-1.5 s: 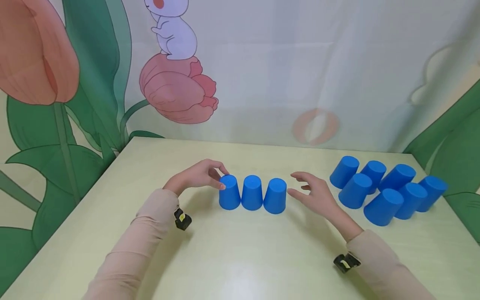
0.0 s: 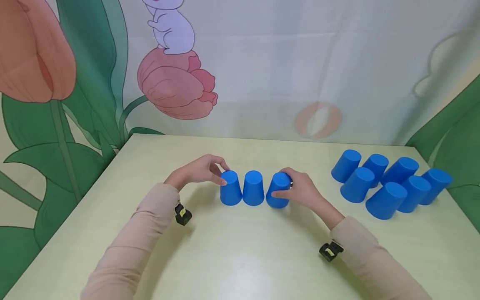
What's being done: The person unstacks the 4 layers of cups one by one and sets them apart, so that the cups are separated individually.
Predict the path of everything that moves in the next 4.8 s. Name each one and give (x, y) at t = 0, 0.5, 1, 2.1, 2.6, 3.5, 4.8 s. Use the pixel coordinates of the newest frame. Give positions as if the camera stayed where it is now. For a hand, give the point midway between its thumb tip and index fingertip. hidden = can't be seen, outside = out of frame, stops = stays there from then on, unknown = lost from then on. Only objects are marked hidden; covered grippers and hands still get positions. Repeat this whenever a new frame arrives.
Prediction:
blue plastic cup: (279, 190) (291, 192) (313, 197) (368, 209) (399, 216) (436, 216) (439, 216)
right hand: (274, 181) (285, 181) (307, 185) (358, 195) (388, 200) (428, 200) (342, 169)

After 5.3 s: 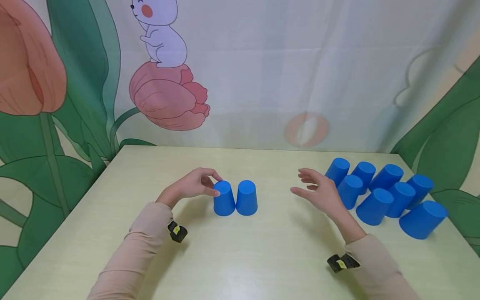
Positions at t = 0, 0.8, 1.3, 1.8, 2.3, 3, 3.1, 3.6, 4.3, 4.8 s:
blue plastic cup: (247, 197) (247, 197) (247, 198) (252, 199) (270, 203) (323, 213) (333, 214) (382, 222) (399, 231) (399, 231)
blue plastic cup: (224, 198) (224, 198) (224, 198) (224, 198) (224, 198) (224, 198) (224, 198) (224, 198) (226, 199) (272, 199)
left hand: (224, 185) (224, 185) (224, 185) (223, 185) (223, 184) (224, 185) (224, 185) (224, 185) (228, 187) (269, 189)
right hand: (291, 176) (249, 185) (243, 187) (249, 187) (268, 190) (320, 198) (329, 199) (375, 207) (392, 214) (394, 215)

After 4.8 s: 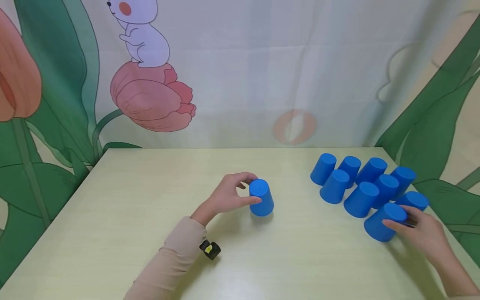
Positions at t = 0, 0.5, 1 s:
blue plastic cup: (261, 197) (304, 194) (334, 202)
left hand: (258, 187) (300, 186) (330, 191)

